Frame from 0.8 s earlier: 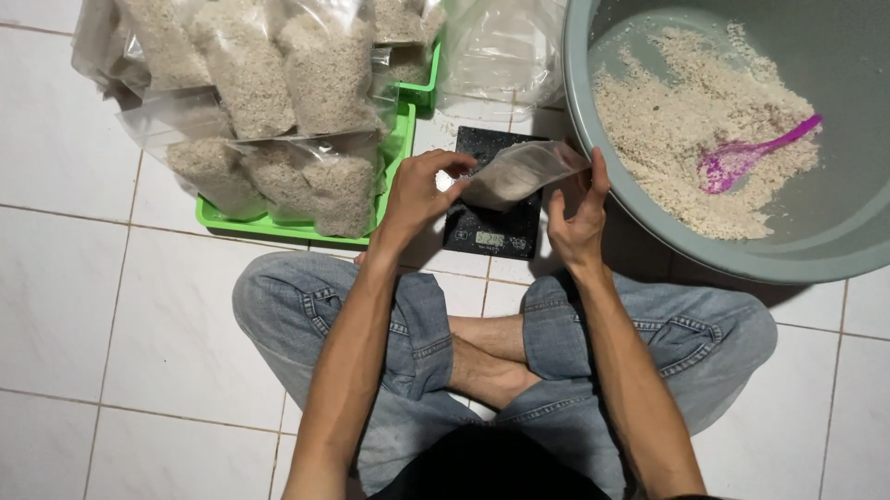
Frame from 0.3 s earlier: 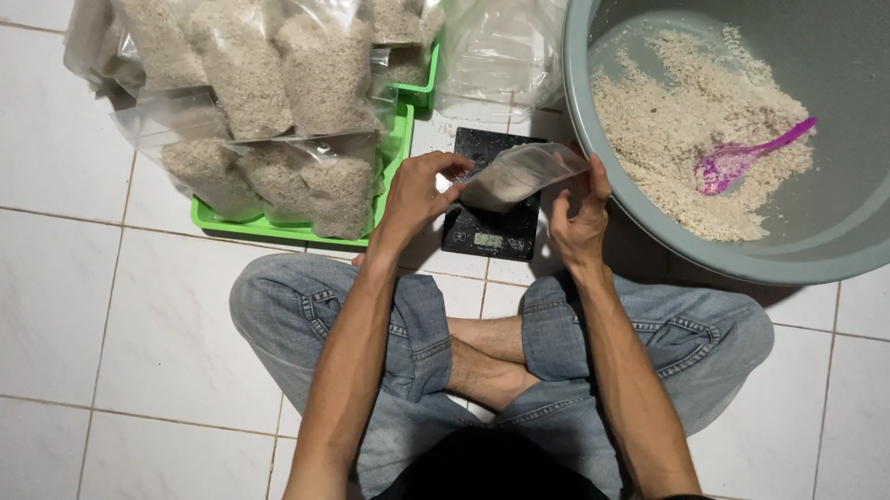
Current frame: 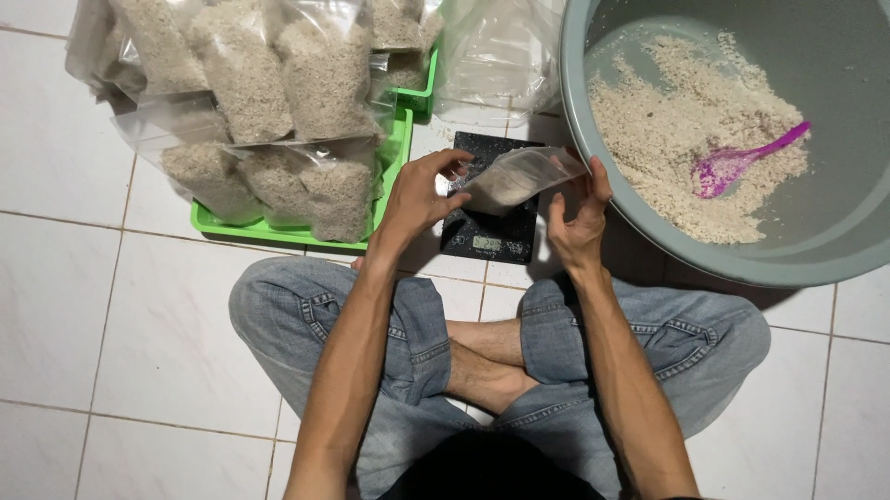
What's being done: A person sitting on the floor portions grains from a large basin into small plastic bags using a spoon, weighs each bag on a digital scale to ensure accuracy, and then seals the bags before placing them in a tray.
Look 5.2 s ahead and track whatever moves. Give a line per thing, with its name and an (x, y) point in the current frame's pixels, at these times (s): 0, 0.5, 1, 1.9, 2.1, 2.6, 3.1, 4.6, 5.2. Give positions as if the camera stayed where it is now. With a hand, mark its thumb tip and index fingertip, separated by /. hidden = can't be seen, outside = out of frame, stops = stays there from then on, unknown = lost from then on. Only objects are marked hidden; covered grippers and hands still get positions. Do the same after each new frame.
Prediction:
clear zip bag of grains: (510, 181) (494, 195) (480, 186) (478, 191) (478, 190) (476, 190) (478, 193) (477, 184) (474, 179)
left hand: (471, 199)/(473, 159) (496, 192)/(495, 170) (481, 174)/(472, 163) (471, 167)/(470, 162) (468, 166)/(465, 161) (466, 167)/(464, 160) (478, 175)/(476, 169) (470, 166)/(469, 161) (463, 163)/(463, 158)
right hand: (556, 192)/(595, 155) (525, 187)/(576, 146) (499, 167)/(518, 149) (483, 167)/(516, 145) (487, 166)/(521, 140) (486, 170)/(527, 140) (480, 175)/(521, 149) (509, 167)/(550, 155) (521, 164)/(552, 156)

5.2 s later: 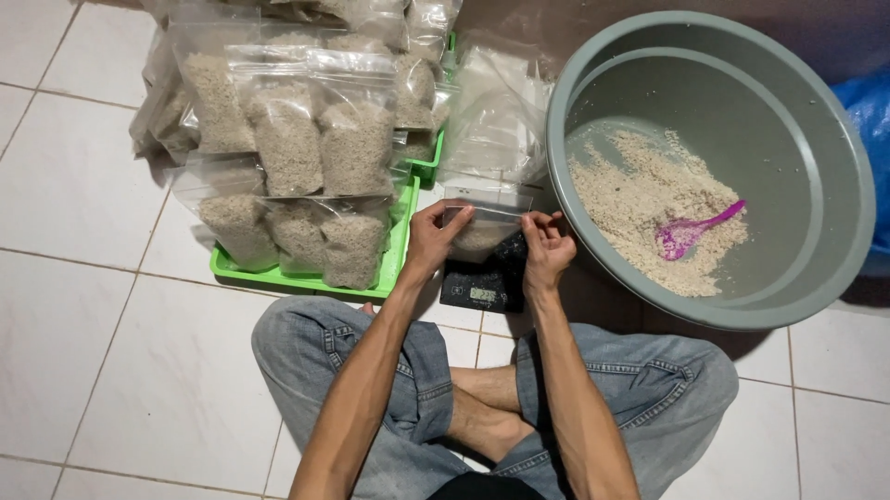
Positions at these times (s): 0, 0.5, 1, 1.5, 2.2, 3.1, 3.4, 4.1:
clear zip bag of grains: (484, 228) (486, 232) (488, 235) (494, 231) (495, 229) (489, 145) outside outside
left hand: (478, 213)/(476, 209) (485, 217)/(485, 214) (489, 220)/(488, 216) (490, 222)/(487, 209) (503, 261)/(473, 222) (504, 182)/(457, 115) (435, 4)/outside (437, 17)/outside
right hand: (525, 217)/(551, 212) (497, 221)/(538, 202) (501, 217)/(536, 208) (486, 250)/(501, 226) (497, 262)/(508, 236) (534, 240)/(512, 235) (523, 253)/(509, 244) (511, 265)/(501, 257)

